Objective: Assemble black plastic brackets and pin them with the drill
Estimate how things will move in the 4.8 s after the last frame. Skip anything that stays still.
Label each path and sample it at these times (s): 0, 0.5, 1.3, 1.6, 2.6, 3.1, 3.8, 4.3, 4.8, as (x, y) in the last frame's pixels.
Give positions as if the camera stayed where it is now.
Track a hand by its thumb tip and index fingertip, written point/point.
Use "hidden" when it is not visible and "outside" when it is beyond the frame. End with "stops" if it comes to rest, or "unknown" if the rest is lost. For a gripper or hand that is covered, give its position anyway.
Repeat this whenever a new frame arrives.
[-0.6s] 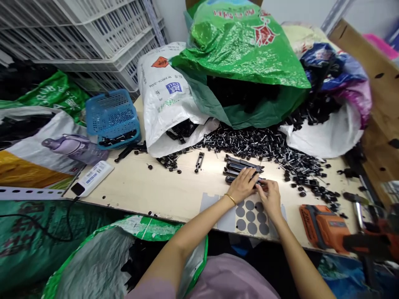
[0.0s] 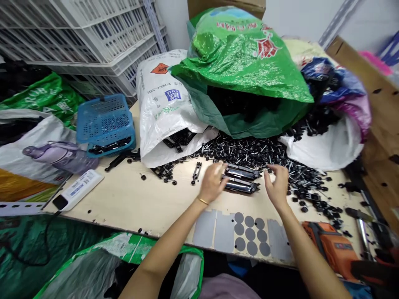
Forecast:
short black ball-end link: (196, 172) (201, 170) (241, 222) (237, 219) (246, 212) (248, 213) (248, 212) (249, 213) (245, 215)
long black channel bar: hidden hidden (263, 223) (256, 218) stops
left hand: (227, 180)/(226, 165) (201, 175)/(201, 168) (245, 224)/(245, 213) (242, 219)/(241, 208) (249, 216)/(247, 206) (250, 215)/(246, 206) (250, 217)/(248, 213) (250, 216)/(249, 205) (250, 211)/(252, 203)
right hand: (265, 172)/(267, 165) (248, 121)/(249, 120) (266, 242)/(265, 229) (254, 221)/(259, 216) (257, 225)/(255, 209) stops

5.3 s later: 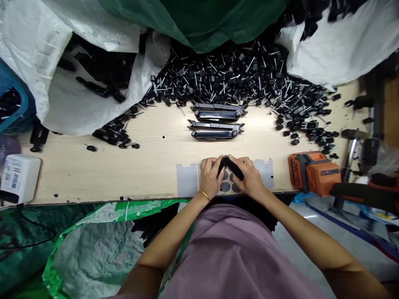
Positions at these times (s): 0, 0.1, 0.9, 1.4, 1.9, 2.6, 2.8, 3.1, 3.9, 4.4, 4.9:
short black ball-end link: (220, 168) (219, 166) (219, 167) (219, 167) (219, 168) (218, 170) (220, 169) (220, 170) (201, 171) hidden hidden
long black channel bar: (234, 169) (234, 168) (233, 167) (232, 167) (239, 176) (238, 175) (238, 174) (239, 176) (220, 167) stops
black forked bracket arm: hidden hidden hidden hidden hidden hidden hidden (307, 40) (331, 98) (255, 190) (259, 185)
left hand: (224, 168)/(224, 156) (225, 167)/(226, 155) (224, 169)/(223, 156) (221, 169)/(223, 157) (220, 170)/(225, 156) (219, 171)/(224, 155) (219, 170)/(225, 155) (220, 169)/(226, 154) (225, 180)/(241, 171) (217, 170)/(220, 162) (219, 171)/(219, 163)
right hand: (235, 174)/(229, 155) (235, 174)/(229, 155) (233, 172)/(228, 157) (231, 171)/(228, 155) (288, 1)/outside outside outside (301, 28)/(301, 31) (313, 120)/(325, 101) (287, 166)/(281, 152) (260, 179)/(251, 186)

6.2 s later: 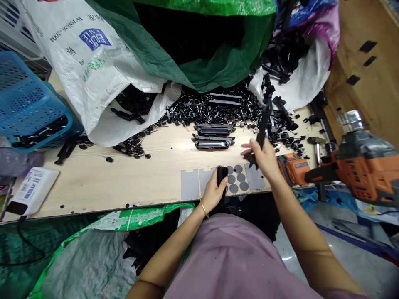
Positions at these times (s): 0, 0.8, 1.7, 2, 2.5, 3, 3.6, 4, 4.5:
short black ball-end link: hidden (235, 219) (230, 229) (235, 226) (236, 227) (239, 240) (235, 233) (215, 212) hidden
long black channel bar: (222, 181) (226, 186) (227, 194) (228, 191) (230, 191) (230, 201) (231, 200) (224, 185) (217, 174)
black forked bracket arm: (261, 135) (242, 158) (243, 167) (245, 165) (248, 161) (241, 169) (252, 171) (249, 171) (246, 169)
left hand: (227, 178)/(224, 170) (228, 189)/(226, 175) (225, 199)/(227, 187) (232, 196)/(230, 182) (231, 196)/(230, 180) (230, 206)/(229, 189) (226, 202)/(230, 186) (219, 186)/(226, 176) (217, 175)/(220, 165)
right hand: (251, 141)/(250, 142) (237, 159)/(234, 166) (237, 168)/(232, 176) (242, 163)/(239, 174) (242, 166)/(238, 172) (237, 171)/(232, 183) (244, 173)/(234, 184) (238, 174)/(234, 179) (225, 177)/(221, 164)

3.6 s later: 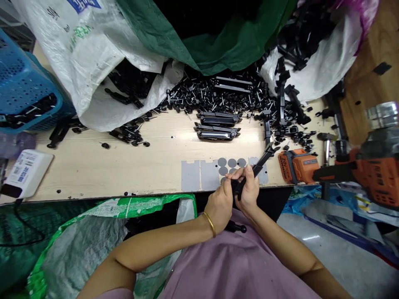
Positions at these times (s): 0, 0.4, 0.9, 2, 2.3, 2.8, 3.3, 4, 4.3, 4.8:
short black ball-end link: (236, 228) (216, 205) hidden (210, 174) (210, 174) (210, 174) (211, 174) (213, 177) stops
long black channel bar: (233, 194) (227, 178) (219, 166) (224, 162) stops
black forked bracket arm: (259, 166) (255, 166) (250, 163) (251, 169) (251, 169) (251, 169) (260, 168) stops
black-headed metal pin: hidden hidden hidden (179, 109) (184, 124) (195, 157) (207, 159) (208, 161) stops
black-headed metal pin: hidden hidden hidden (255, 117) (255, 128) (254, 149) (250, 159) (248, 160) hidden hidden
left hand: (228, 196)/(233, 180) (221, 179)/(229, 169) (219, 167)/(223, 158) (182, 118)/(182, 109) (180, 127)/(182, 124) (201, 163)/(207, 162) (209, 162)/(212, 158) (215, 167)/(213, 158) (214, 168)/(213, 161) (213, 168)/(213, 162)
right hand: (250, 167)/(238, 178) (243, 168)/(238, 173) (227, 170)/(224, 156) (260, 123)/(258, 111) (252, 150)/(248, 144) (252, 152)/(255, 146) (248, 162)/(251, 157) (245, 165)/(243, 161) (242, 166)/(239, 162) (244, 172)/(242, 161)

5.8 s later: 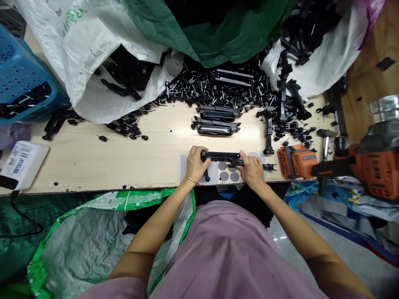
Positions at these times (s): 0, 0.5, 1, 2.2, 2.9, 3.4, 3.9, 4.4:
short black ball-end link: (206, 170) (205, 169) (204, 166) (240, 213) (242, 216) (245, 218) (249, 221) (245, 223)
long black channel bar: (221, 155) (223, 157) (219, 157) (230, 187) (233, 196) (234, 197) (232, 203) (229, 203)
black forked bracket arm: (256, 166) (253, 167) (253, 171) (265, 152) (275, 164) (285, 167) (277, 165) (268, 160)
left hand: (207, 158)/(209, 151) (210, 174)/(199, 157) (210, 172)/(201, 155) (239, 192)/(237, 192) (237, 199)/(237, 185) (254, 215)/(248, 184) (244, 212)/(241, 192) (239, 197)/(241, 183)
right hand: (239, 166)/(240, 152) (215, 168)/(203, 157) (216, 163)/(202, 154) (256, 160)/(249, 172) (265, 171)/(258, 183) (266, 172)/(260, 185) (257, 180)/(251, 194) (254, 170)/(246, 185)

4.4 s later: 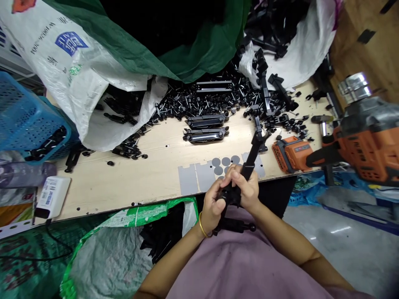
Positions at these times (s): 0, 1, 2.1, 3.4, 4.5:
short black ball-end link: (240, 226) (233, 224) (223, 231) (233, 222) hidden
long black channel bar: (223, 208) (217, 204) (226, 209) (223, 203) (210, 170)
black forked bracket arm: (251, 160) (238, 163) (240, 169) (239, 162) (232, 149)
left hand: (223, 201)/(231, 186) (211, 194)/(223, 179) (250, 229)/(236, 199) (228, 210)/(229, 200) (215, 174)/(211, 153)
right hand: (234, 173)/(231, 188) (222, 169)/(220, 181) (225, 184)/(233, 198) (220, 183)/(228, 196) (229, 150)/(224, 159)

